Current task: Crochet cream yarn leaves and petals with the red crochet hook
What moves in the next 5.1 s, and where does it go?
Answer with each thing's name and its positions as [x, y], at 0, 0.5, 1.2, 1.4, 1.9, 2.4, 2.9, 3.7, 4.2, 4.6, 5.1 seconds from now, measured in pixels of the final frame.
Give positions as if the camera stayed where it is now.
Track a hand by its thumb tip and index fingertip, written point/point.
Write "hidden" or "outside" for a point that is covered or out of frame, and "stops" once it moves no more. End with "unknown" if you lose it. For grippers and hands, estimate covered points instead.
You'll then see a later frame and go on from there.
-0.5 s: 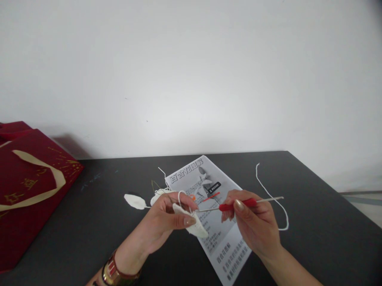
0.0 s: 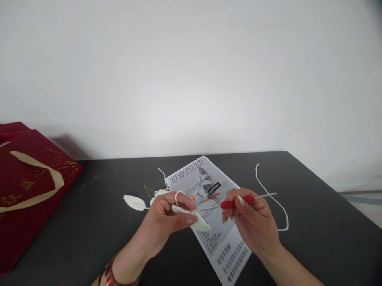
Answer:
red crochet hook: [238, 203] [238, 203] [230, 204] [226, 203] [225, 204] [216, 227] [229, 215] [236, 211] [244, 217] stops
cream crochet petal with wire edging: [193, 218] [193, 216] [194, 214] [194, 214] [192, 213] [189, 210] [192, 222] [187, 231] [187, 236] [189, 236] [186, 240]
left hand: [197, 219]/[193, 210] [195, 214]/[191, 206] [199, 214]/[186, 175] [199, 213]/[180, 172] [200, 210]/[184, 173] [197, 204]/[177, 174] [194, 218]/[190, 175] [187, 230]/[190, 180] [188, 237]/[196, 186] [189, 236]/[194, 184] [187, 241]/[197, 189]
right hand: [237, 198]/[230, 201] [238, 199]/[231, 200] [225, 199]/[219, 198] [225, 197]/[217, 198] [221, 197]/[214, 197] [215, 231]/[203, 219] [223, 216]/[217, 213] [237, 209]/[230, 209] [244, 220]/[234, 221] [243, 224]/[234, 223] [245, 221]/[236, 221]

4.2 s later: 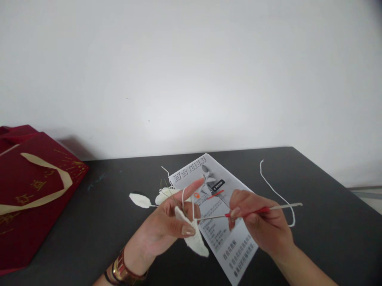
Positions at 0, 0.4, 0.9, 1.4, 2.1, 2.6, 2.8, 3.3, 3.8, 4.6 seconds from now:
red crochet hook: [248, 212] [249, 215] [249, 213] [231, 200] [224, 196] [223, 196] [222, 195] [222, 195] [225, 201] [226, 203]
cream crochet petal with wire edging: [192, 232] [194, 232] [191, 235] [195, 224] [200, 214] [199, 209] stops
left hand: [193, 232]/[200, 183] [194, 232]/[198, 181] [192, 236]/[201, 186] [199, 229]/[202, 190] [205, 211]/[193, 174] [203, 209]/[191, 176] [204, 207]/[189, 176] [203, 206]/[188, 177] [204, 207]/[188, 178] [202, 208]/[182, 178]
right hand: [249, 216]/[238, 216] [248, 220]/[238, 218] [250, 216]/[241, 217] [229, 193]/[224, 200] [221, 189]/[215, 194] [223, 188]/[216, 192] [222, 188]/[215, 192] [222, 187]/[215, 191] [212, 209]/[213, 199] [218, 213]/[215, 202]

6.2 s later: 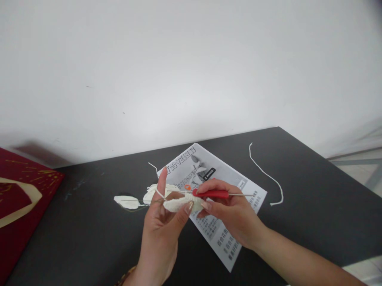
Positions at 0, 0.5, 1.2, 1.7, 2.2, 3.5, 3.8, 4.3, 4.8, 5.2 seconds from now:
red crochet hook: [214, 194] [215, 195] [215, 195] [215, 196] [216, 197] [220, 188] [213, 219] [212, 188] [221, 186] [227, 187]
cream crochet petal with wire edging: [184, 205] [186, 206] [186, 208] [186, 208] [188, 208] [184, 203] [181, 200] [189, 215] [188, 221] [185, 223]
left hand: [188, 199]/[164, 171] [191, 202]/[165, 171] [193, 206]/[166, 173] [190, 204]/[166, 174] [182, 203]/[166, 174] [190, 198]/[169, 168] [190, 200]/[180, 169] [195, 215]/[186, 176] [195, 221]/[189, 180] [195, 224]/[190, 182]
right hand: [202, 203]/[201, 192] [200, 203]/[203, 194] [199, 206]/[204, 196] [198, 205]/[203, 196] [200, 206]/[203, 197] [212, 183]/[207, 184] [210, 218]/[195, 215] [212, 179]/[206, 188] [222, 177]/[215, 190] [227, 181]/[220, 192]

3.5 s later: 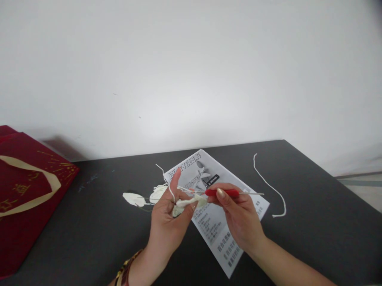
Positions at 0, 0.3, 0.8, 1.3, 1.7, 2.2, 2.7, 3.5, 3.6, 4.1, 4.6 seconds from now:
red crochet hook: [224, 193] [218, 220] [217, 192] [226, 190] [232, 192] [239, 222] [219, 232] [215, 226] [215, 226] [239, 229] [250, 207]
cream crochet petal with wire edging: [191, 203] [188, 201] [195, 215] [194, 219] [192, 221] [190, 212] [181, 199] [190, 204] [189, 205] [187, 202] [195, 209]
left hand: [197, 199]/[179, 171] [197, 201]/[188, 173] [201, 214]/[193, 180] [201, 220]/[196, 183] [202, 222]/[198, 185] [201, 208]/[192, 180] [191, 194]/[180, 172] [197, 200]/[174, 169] [197, 198]/[174, 167] [198, 199]/[181, 166] [202, 212]/[194, 175]
right hand: [217, 187]/[213, 188] [214, 219]/[202, 214] [218, 184]/[212, 192] [228, 183]/[220, 194] [231, 186]/[225, 195] [223, 225]/[212, 222] [215, 229]/[201, 220] [216, 232]/[201, 223] [217, 231]/[202, 222] [226, 223]/[215, 219] [239, 209]/[230, 209]

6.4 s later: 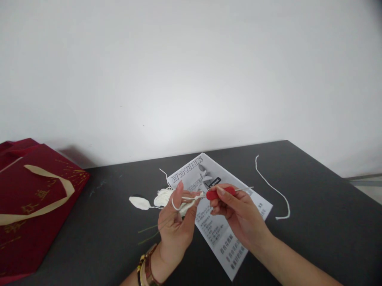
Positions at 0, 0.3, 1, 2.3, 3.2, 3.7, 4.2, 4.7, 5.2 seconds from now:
red crochet hook: [221, 193] [232, 218] [223, 200] [236, 204] [222, 192] [217, 226] [228, 202] [229, 199] [236, 202]
cream crochet petal with wire edging: [189, 204] [189, 200] [186, 205] [183, 224] [189, 206] [189, 200] [186, 207] [182, 212] [184, 225]
left hand: [198, 204]/[182, 182] [198, 196]/[176, 172] [192, 202]/[185, 174] [188, 227]/[198, 190] [199, 206]/[192, 183] [198, 199]/[189, 176] [191, 206]/[190, 176] [187, 213]/[189, 180] [186, 224]/[195, 187]
right hand: [218, 187]/[213, 190] [217, 215]/[207, 205] [218, 200]/[214, 196] [234, 208]/[227, 209] [218, 186]/[213, 189] [214, 227]/[199, 214] [224, 203]/[219, 199] [228, 199]/[223, 198] [234, 205]/[225, 205]

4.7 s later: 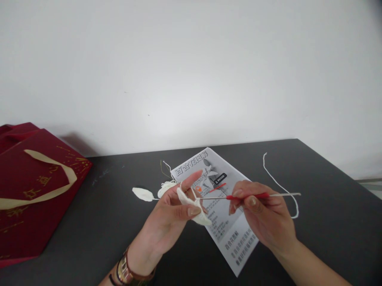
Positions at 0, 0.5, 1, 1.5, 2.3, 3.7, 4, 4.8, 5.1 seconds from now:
red crochet hook: [248, 196] [257, 201] [260, 206] [261, 206] [230, 187] [243, 191] [245, 194] [249, 192] [236, 182]
cream crochet petal with wire edging: [194, 207] [195, 221] [196, 221] [194, 229] [202, 200] [224, 215] [230, 224] [219, 195] [210, 193]
left hand: [200, 209]/[200, 174] [199, 220]/[206, 181] [201, 222]/[205, 180] [198, 235]/[213, 191] [213, 202]/[208, 178] [188, 205]/[197, 201] [194, 195]/[201, 189] [218, 192]/[204, 164] [210, 190]/[199, 165]
right hand: [247, 197]/[241, 195] [254, 204]/[245, 203] [255, 211]/[246, 209] [258, 212]/[249, 210] [230, 180]/[223, 182] [227, 204]/[230, 196] [232, 210]/[233, 200] [231, 195]/[233, 191] [232, 178]/[226, 179]

